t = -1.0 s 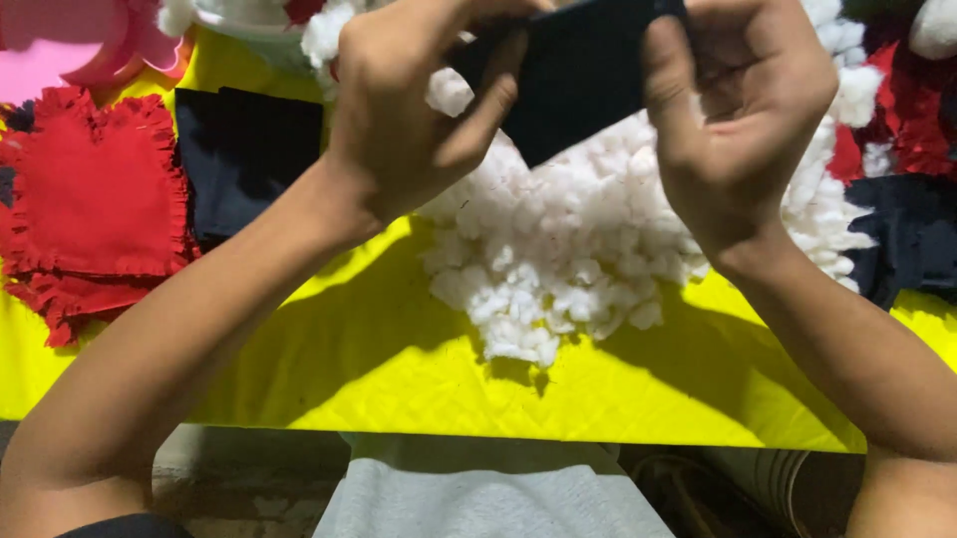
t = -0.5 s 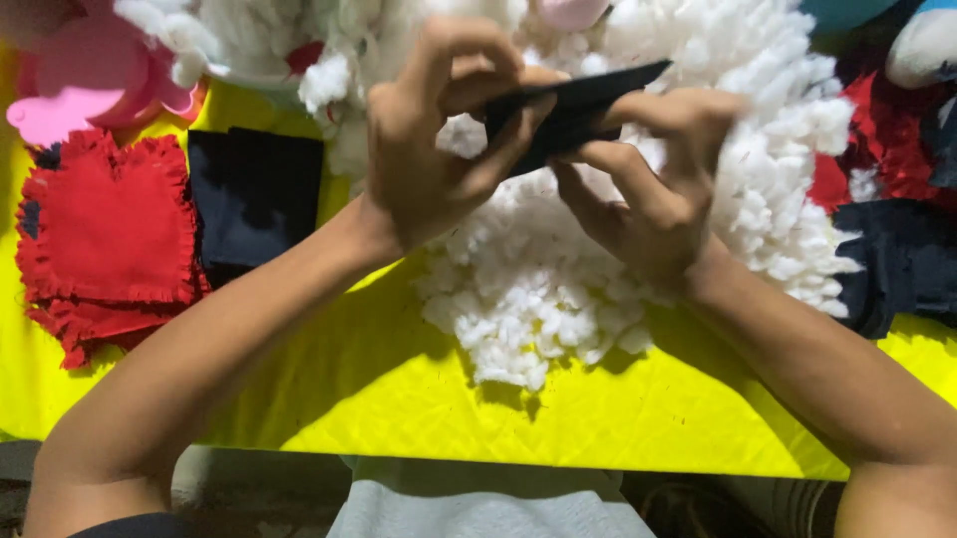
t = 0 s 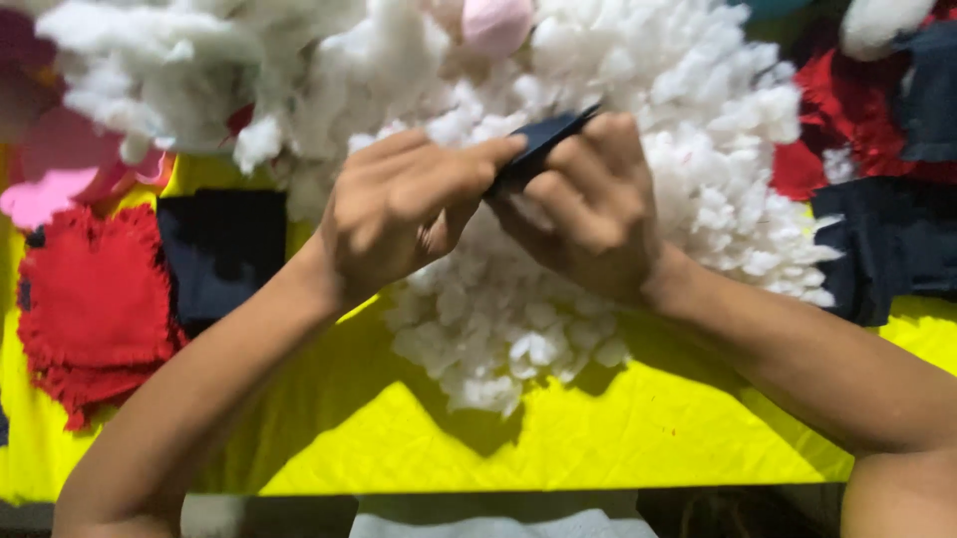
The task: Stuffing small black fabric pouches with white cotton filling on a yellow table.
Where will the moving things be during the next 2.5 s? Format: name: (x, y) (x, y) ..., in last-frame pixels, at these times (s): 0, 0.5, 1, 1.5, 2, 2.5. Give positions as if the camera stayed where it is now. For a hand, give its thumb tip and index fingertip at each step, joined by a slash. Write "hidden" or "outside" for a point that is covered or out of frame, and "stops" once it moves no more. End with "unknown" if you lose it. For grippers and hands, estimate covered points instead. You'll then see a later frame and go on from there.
small black fabric pouch: (541, 143) (516, 174) (500, 148) (511, 160) (506, 158) (507, 151)
left hand: (487, 185)/(478, 173) (471, 208)/(476, 226) (462, 202)/(500, 174) (471, 198)/(465, 181) (467, 184)/(481, 155) (455, 185)/(468, 163)
right hand: (494, 191)/(527, 196) (505, 220)/(549, 238) (507, 209)/(535, 222) (488, 218)/(530, 227) (484, 214)/(529, 219) (486, 211)/(528, 210)

